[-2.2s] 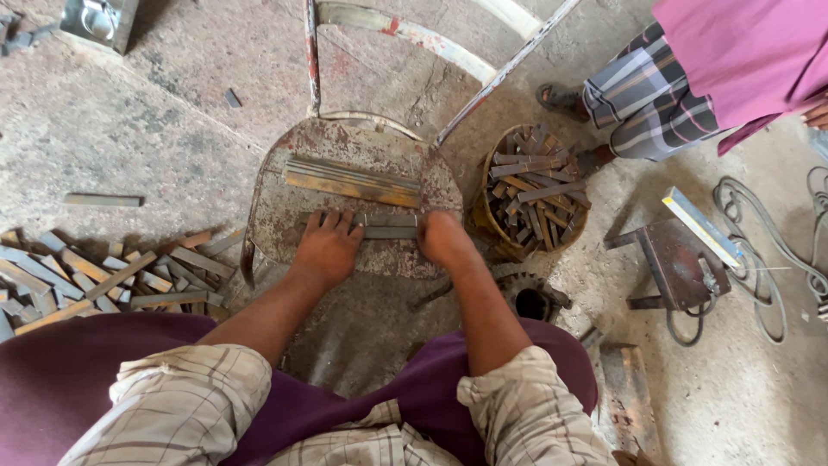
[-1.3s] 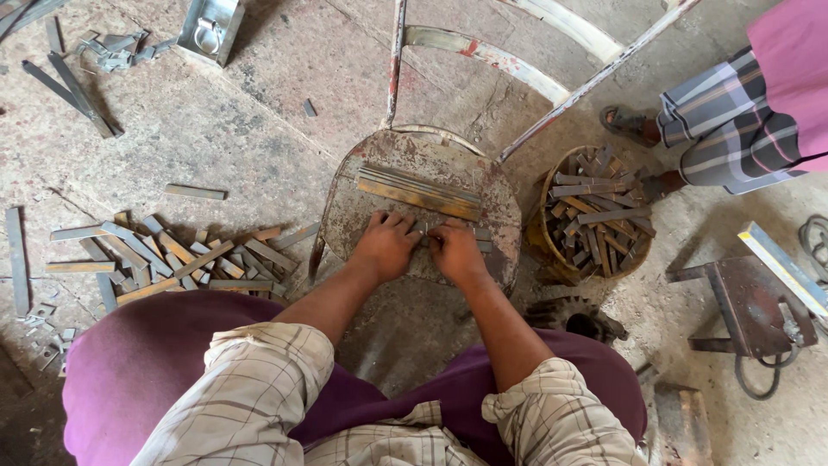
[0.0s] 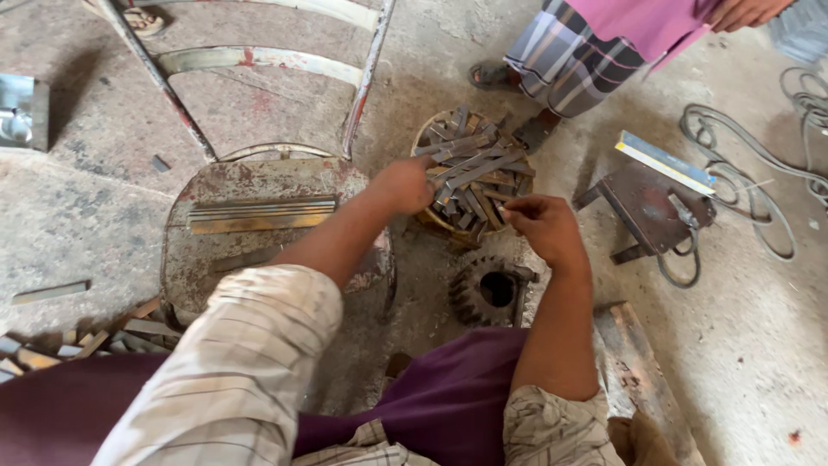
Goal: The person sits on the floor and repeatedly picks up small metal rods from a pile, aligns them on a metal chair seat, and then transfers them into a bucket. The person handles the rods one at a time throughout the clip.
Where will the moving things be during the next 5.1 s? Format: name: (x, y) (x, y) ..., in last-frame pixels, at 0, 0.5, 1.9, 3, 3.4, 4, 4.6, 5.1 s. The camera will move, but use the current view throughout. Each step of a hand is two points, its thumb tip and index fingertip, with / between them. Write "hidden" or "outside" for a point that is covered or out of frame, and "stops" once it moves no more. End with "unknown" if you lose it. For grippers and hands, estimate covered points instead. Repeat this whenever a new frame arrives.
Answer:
rusty orange flat metal strip: (259, 224) (277, 225) (283, 256) (310, 257) (323, 251) (301, 258) stops
small white chalk piece: (502, 207) (467, 232) (383, 232) (378, 225) (385, 225) (353, 239) (324, 247) (299, 254)
left hand: (434, 183)/(429, 165) (269, 229)/(270, 207) (287, 262)/(277, 240) (293, 271)/(299, 255) (298, 267)/(305, 252) (287, 272)/(294, 256) (290, 271)/(294, 256) (288, 269)/(287, 258)
right hand: (506, 214)/(506, 208) (469, 236)/(469, 229) (386, 237)/(386, 230) (380, 225)/(380, 224) (384, 224)/(386, 224) (358, 243)/(358, 236) (365, 271)/(364, 264) (304, 255)/(302, 251)

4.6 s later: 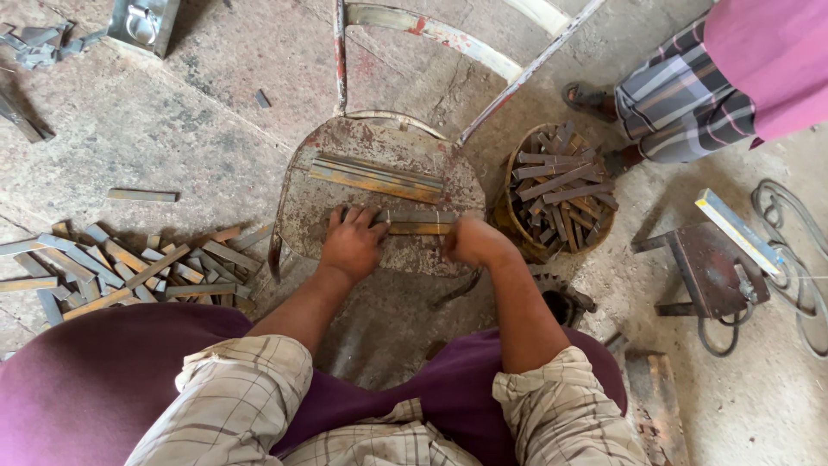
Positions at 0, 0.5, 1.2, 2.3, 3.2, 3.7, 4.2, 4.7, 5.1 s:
rusty orange flat metal strip: (395, 228) (391, 230) (396, 219) (560, 180) stops
rusty brown flat metal strip: (374, 185) (374, 185) (374, 185) (378, 194) (378, 187) (387, 225) (385, 222) (390, 222) (395, 225)
small white chalk piece: (414, 224) (391, 225) (407, 276) (590, 236) (511, 237) (476, 226) (450, 216) (456, 214) (459, 218)
left hand: (380, 239)/(386, 225) (380, 237)/(382, 226) (376, 231)/(380, 221) (383, 174)/(383, 158) (365, 191)/(373, 177) (375, 234)/(369, 217) (368, 228)/(369, 216) (363, 233)/(372, 221) (373, 234)/(373, 222)
right hand: (447, 258)/(446, 252) (396, 227)/(395, 223) (409, 280)/(409, 271) (595, 240)/(599, 234) (515, 242)/(517, 235) (481, 231)/(483, 227) (452, 218)/(452, 215) stops

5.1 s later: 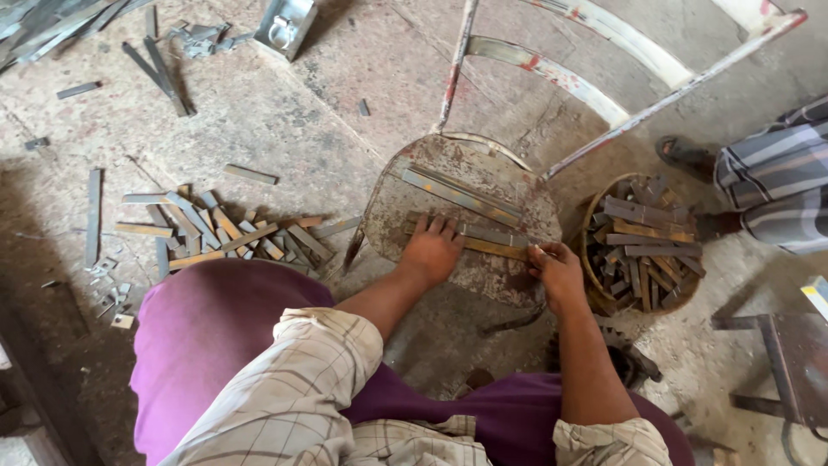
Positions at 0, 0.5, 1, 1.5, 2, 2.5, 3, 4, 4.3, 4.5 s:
rusty brown flat metal strip: (474, 243) (470, 244) (459, 242) (460, 240) (466, 244) (466, 244) (465, 244) (524, 271) (651, 237) (649, 233)
small white chalk piece: (538, 249) (533, 249) (513, 247) (508, 277) (503, 308) (468, 237) (520, 241) (668, 253) (695, 285) (692, 292)
left hand: (453, 248)/(455, 237) (448, 247)/(455, 232) (443, 245)/(450, 234) (443, 246)/(452, 234) (446, 248)/(451, 238) (447, 246)/(454, 239) (451, 246)/(459, 232) (491, 275)/(485, 268) (589, 247)/(592, 232) (589, 212)/(593, 195)
right hand: (536, 247)/(537, 249) (532, 247)/(532, 249) (517, 251)/(521, 245) (513, 251)/(512, 246) (514, 298)/(508, 295) (475, 243)/(473, 237) (470, 245)/(469, 243) (671, 266)/(673, 257) (698, 291)/(700, 287) (693, 297)/(695, 294)

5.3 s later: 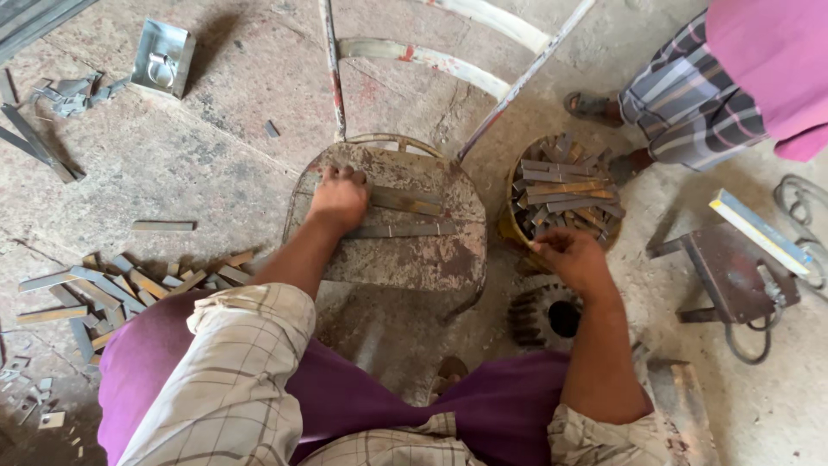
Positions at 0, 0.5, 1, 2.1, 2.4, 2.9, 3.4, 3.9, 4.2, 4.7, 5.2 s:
grey flat metal strip: (384, 201) (393, 237) (385, 232) (393, 234) (392, 235) (399, 239) (402, 237) (392, 239) stops
small white chalk piece: (532, 245) (486, 236) (461, 228) (459, 221) (461, 221) (466, 225) (466, 226) (454, 227) (451, 228) (440, 228) (422, 231)
left hand: (364, 193)/(364, 191) (378, 246)/(377, 229) (372, 242)/(363, 223) (375, 246)/(377, 235) (370, 247)/(375, 237) (376, 248)/(382, 238) (380, 248)/(385, 237) (367, 250)/(377, 237) stops
right hand: (536, 249)/(538, 244) (487, 239)/(491, 235) (465, 232)/(467, 229) (460, 221)/(460, 221) (463, 221)/(463, 219) (465, 225)/(466, 224) (466, 224)/(466, 223) (454, 229)/(458, 229) (452, 229)/(456, 226) (443, 228)/(445, 225) (438, 233)/(436, 228)

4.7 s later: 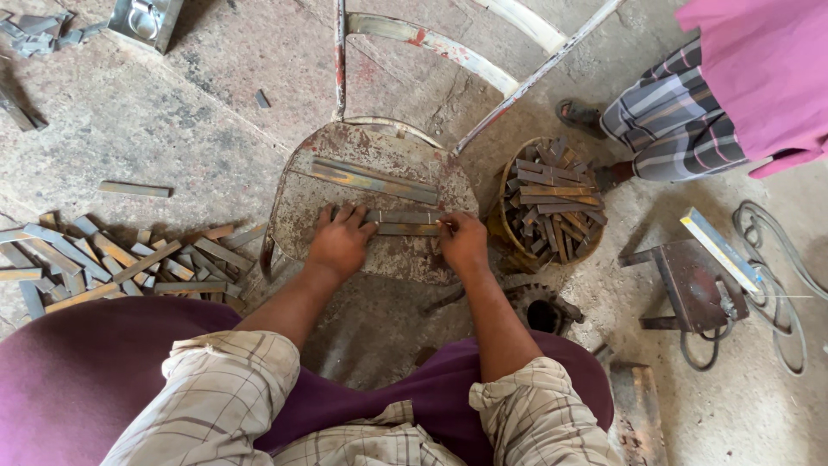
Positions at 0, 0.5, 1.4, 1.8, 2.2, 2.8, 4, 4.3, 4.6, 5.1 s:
grey flat metal strip: (388, 229) (387, 229) (379, 232) (380, 231) (391, 217) (573, 197) (558, 187) stops
grey-brown flat metal strip: (374, 184) (374, 184) (374, 184) (374, 184) (374, 184) (374, 184) (387, 223) (381, 224) (382, 221) (392, 224)
small white chalk piece: (439, 223) (421, 224) (388, 225) (401, 249) (414, 274) (636, 207) (522, 199) (484, 196) (457, 213) (452, 219)
left hand: (363, 239)/(372, 228) (364, 239)/(373, 228) (369, 237)/(376, 227) (369, 237)/(376, 228) (368, 226)/(374, 214) (505, 209)/(504, 198) (367, 233)/(366, 214) (364, 228)/(357, 205) (366, 224)/(362, 209) (371, 231)/(372, 219)
right hand: (442, 223)/(444, 219) (436, 227)/(434, 222) (394, 227)/(388, 222) (390, 231)/(390, 228) (417, 276)/(415, 270) (638, 212)/(640, 211) (526, 205)/(529, 201) (486, 198)/(488, 196) (463, 216)/(461, 212) (450, 219)/(452, 217)

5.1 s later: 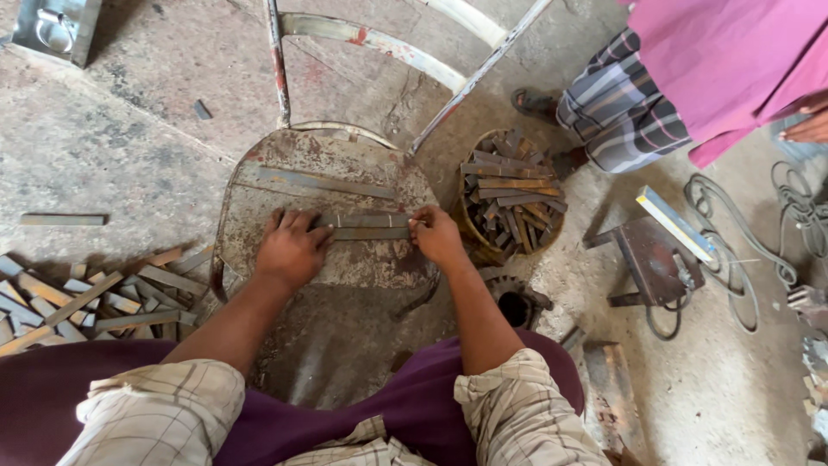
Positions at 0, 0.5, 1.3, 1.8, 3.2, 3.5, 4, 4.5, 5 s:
grey-brown flat metal strip: (352, 233) (345, 234) (347, 236) (347, 235) (343, 238) (343, 239) (351, 237) (354, 231) (469, 244)
small white chalk piece: (414, 221) (397, 228) (399, 229) (365, 231) (355, 232) (360, 259) (369, 307) (422, 249) (568, 218)
left hand: (331, 241)/(331, 230) (336, 241)/(334, 231) (334, 244)/(333, 235) (333, 244)/(335, 235) (338, 244)/(338, 235) (338, 245)/(337, 237) (339, 245)/(338, 235) (329, 236)/(332, 223) (432, 254)/(426, 244)
right hand: (411, 221)/(414, 220) (401, 231)/(400, 225) (401, 232)/(400, 225) (368, 233)/(368, 226) (362, 236)/(359, 229) (361, 237)/(356, 230) (377, 303)/(374, 297) (430, 252)/(428, 245) (572, 222)/(573, 216)

